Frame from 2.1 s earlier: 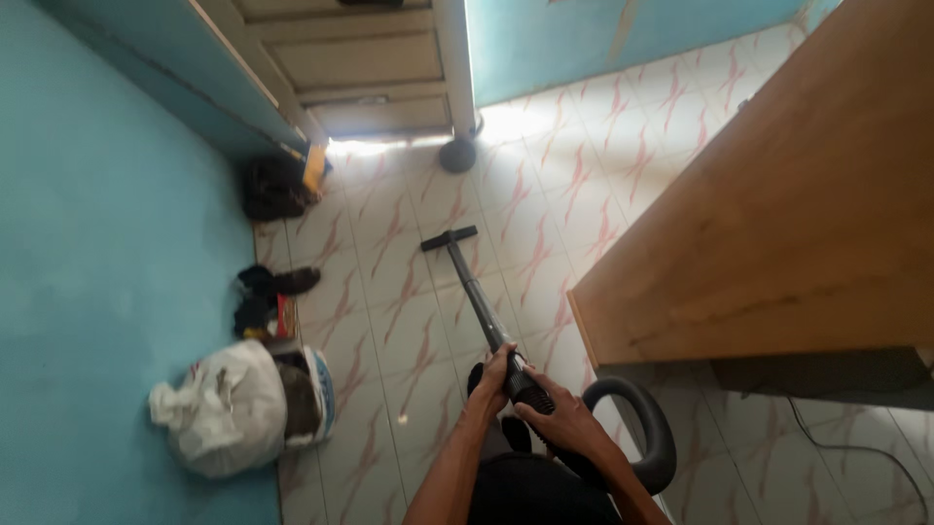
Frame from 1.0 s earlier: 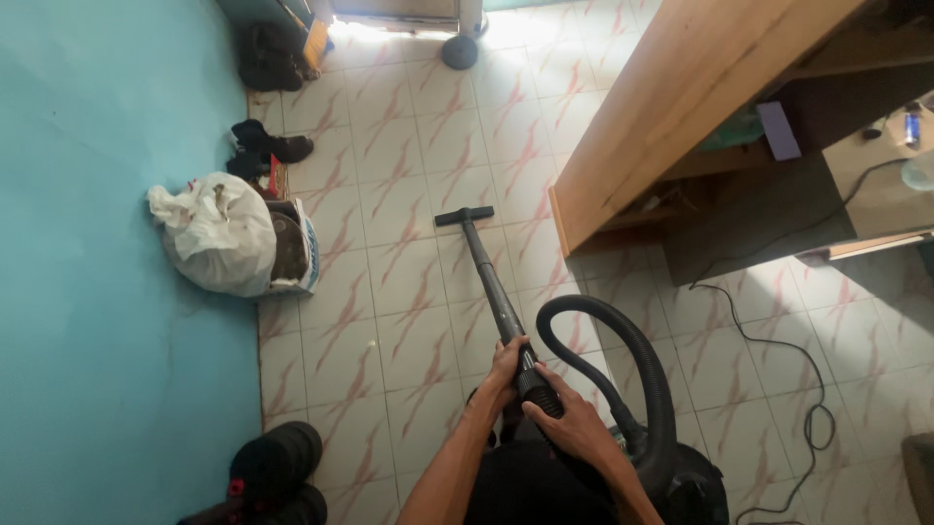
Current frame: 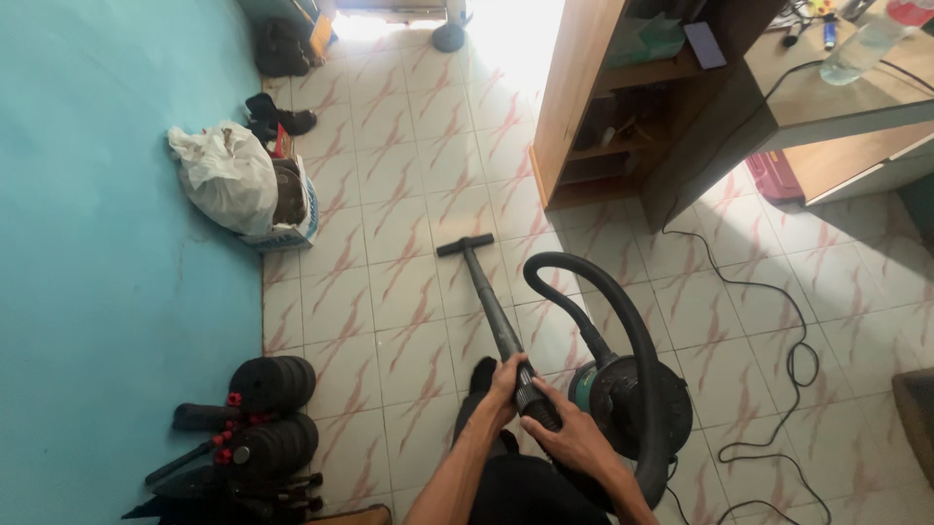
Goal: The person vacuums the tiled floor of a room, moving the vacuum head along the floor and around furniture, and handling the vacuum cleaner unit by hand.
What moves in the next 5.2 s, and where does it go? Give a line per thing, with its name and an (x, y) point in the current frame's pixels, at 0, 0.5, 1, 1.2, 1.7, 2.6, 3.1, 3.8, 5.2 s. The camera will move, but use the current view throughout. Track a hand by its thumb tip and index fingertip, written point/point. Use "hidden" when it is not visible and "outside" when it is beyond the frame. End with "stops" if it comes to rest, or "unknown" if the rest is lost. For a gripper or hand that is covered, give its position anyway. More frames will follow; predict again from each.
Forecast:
vacuum wand with floor head and hose: (495, 315) (520, 321) (525, 284) (524, 259) (509, 200) (492, 90) (490, 46) outside (502, 89)
left hand: (523, 353)/(525, 358) (549, 364)/(545, 366) (554, 325)/(551, 331) (551, 301)/(548, 307) (535, 241)/(535, 249) (516, 133)/(513, 144) (518, 92)/(514, 102) (512, 27)/(510, 41) (528, 135)/(528, 147)
right hand: (523, 422)/(535, 374) (550, 431)/(565, 386) (551, 375)/(568, 338) (548, 345)/(564, 309) (526, 266)/(542, 240) (511, 132)/(525, 116) (508, 78)/(522, 60) (502, 5)/outside (530, 136)/(542, 122)

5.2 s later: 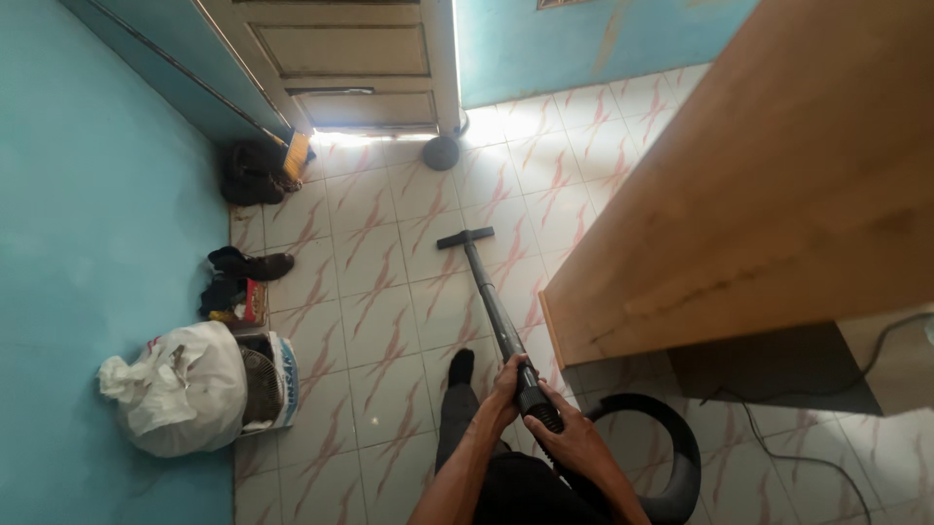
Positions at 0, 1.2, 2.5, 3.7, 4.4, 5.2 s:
vacuum wand with floor head and hose: (495, 314) (511, 484) outside outside (559, 521) (544, 389)
left hand: (525, 354)/(524, 360) outside/(538, 522) outside outside outside (561, 426)/(565, 434)
right hand: (529, 420)/(542, 381) outside outside outside outside outside/(593, 472)

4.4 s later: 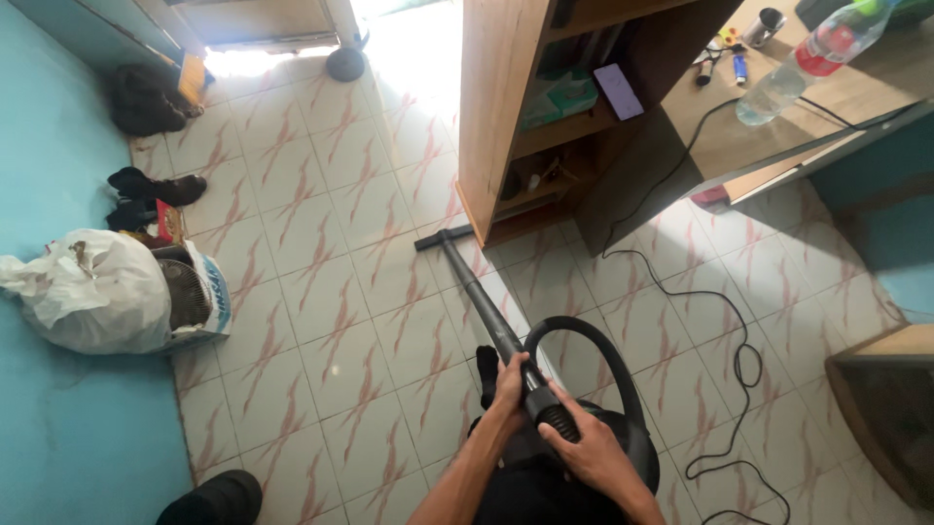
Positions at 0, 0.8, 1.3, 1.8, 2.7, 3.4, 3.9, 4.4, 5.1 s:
vacuum wand with floor head and hose: (486, 309) (461, 216) (444, 155) (424, 111) (393, 27) outside outside (335, 0) (337, 82)
left hand: (525, 354)/(521, 356) (484, 254)/(490, 263) (473, 194)/(472, 203) (454, 156)/(457, 164) (419, 76)/(423, 88) (403, 52)/(401, 65) (377, 34)/(379, 47) (334, 64)/(332, 65) (332, 108)/(331, 121)
right hand: (543, 429)/(553, 379) (497, 298)/(508, 264) (479, 220)/(492, 194) (442, 171)/(459, 142) (398, 77)/(419, 61) (352, 24)/(380, 19) outside/(354, 2) (274, 48)/(317, 65) (263, 107)/(301, 128)

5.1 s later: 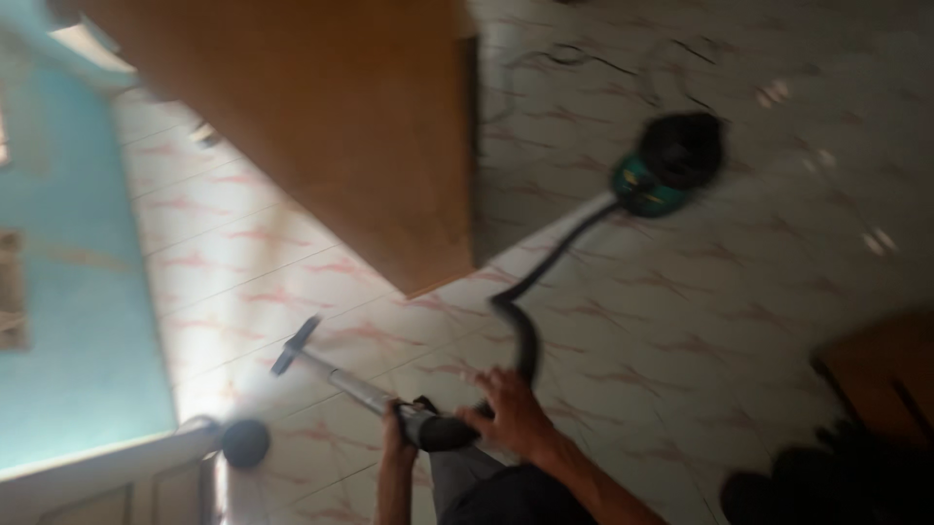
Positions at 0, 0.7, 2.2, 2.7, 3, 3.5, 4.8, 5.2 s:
vacuum wand with floor head and hose: (360, 389) (454, 323) (455, 350) (431, 364) (413, 385) (407, 402) (261, 394) (188, 408)
black and green vacuum canister: (668, 163) (668, 163) (611, 214) (564, 297) (541, 330) (548, 383) (513, 330) (513, 330)
left hand: (392, 391)/(404, 393) (480, 301)/(495, 299) (490, 353)/(505, 352) (471, 370)/(487, 371) (462, 388)/(475, 386) (470, 402)/(484, 405) (293, 390)/(317, 378) (235, 403)/(263, 386)
right hand: (458, 414)/(468, 375) (658, 226)/(665, 212) (615, 213)/(615, 205) (573, 297)/(571, 274) (545, 334)/(547, 313) (556, 390)/(567, 364) (379, 436)/(386, 407) (295, 476)/(305, 441)

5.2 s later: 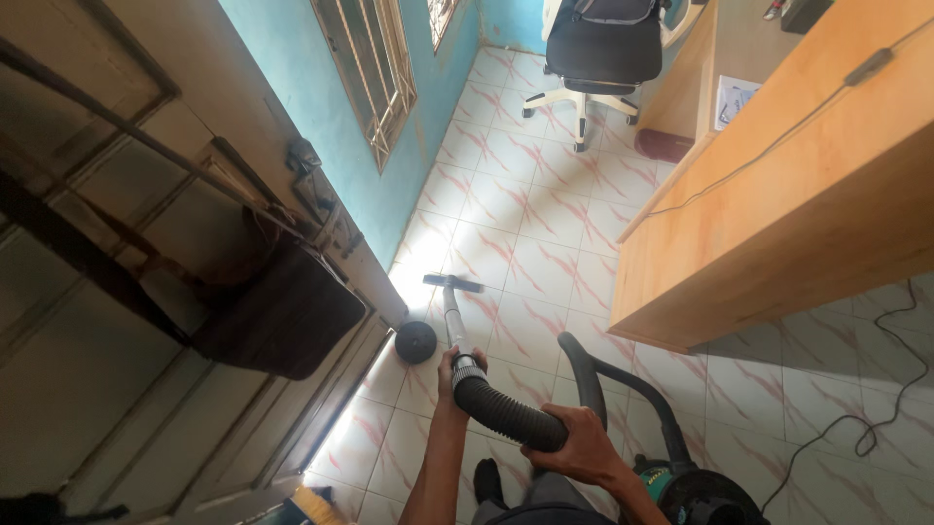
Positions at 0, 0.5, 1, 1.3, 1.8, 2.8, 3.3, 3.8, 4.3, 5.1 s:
vacuum wand with floor head and hose: (455, 327) (444, 294) (416, 285) (382, 291) (372, 283) (434, 184) (441, 123) (448, 101) (464, 87) (471, 30)
left hand: (455, 343)/(478, 349) (447, 319)/(465, 326) (424, 321)/(441, 332) (396, 330)/(413, 343) (385, 322)/(402, 337) (440, 227)/(452, 238) (450, 168)/(465, 177) (466, 142)/(481, 150) (473, 132)/(488, 139) (479, 76)/(488, 86)
right hand: (525, 451)/(540, 431) (529, 390)/(539, 377) (479, 396)/(491, 387) (412, 435)/(429, 422) (365, 418)/(401, 427) (440, 249)/(469, 260) (453, 160)/(476, 166) (478, 110)/(497, 125) (490, 99)/(507, 108) (490, 48)/(502, 65)

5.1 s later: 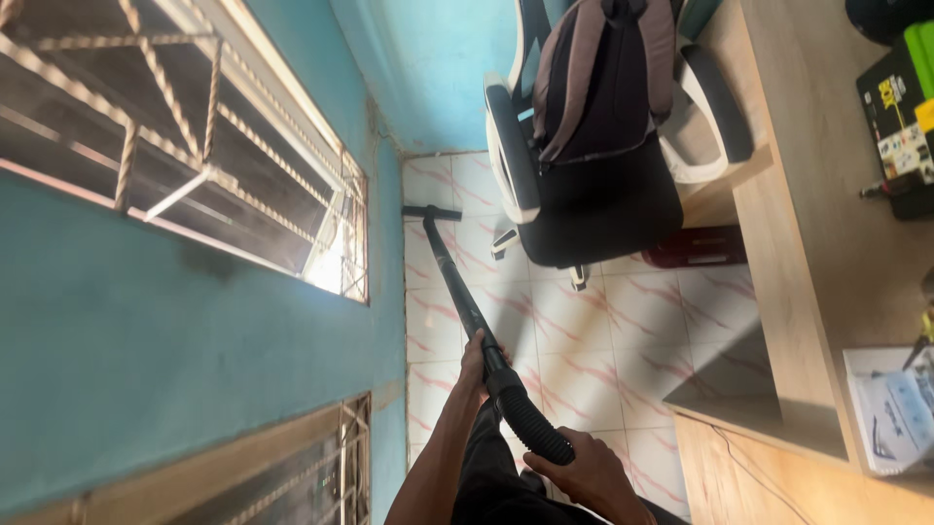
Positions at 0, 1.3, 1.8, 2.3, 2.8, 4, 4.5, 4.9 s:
vacuum wand with floor head and hose: (460, 295) (448, 266) (461, 283) (467, 332) (477, 416) outside outside outside
left hand: (478, 328)/(495, 340) (455, 302)/(477, 311) (470, 315)/(494, 324) (477, 354)/(498, 360) (485, 427)/(508, 433) outside outside outside
right hand: (526, 459)/(546, 459) (506, 409)/(529, 409) (515, 427)/(535, 428) (534, 501)/(556, 491) outside outside outside outside

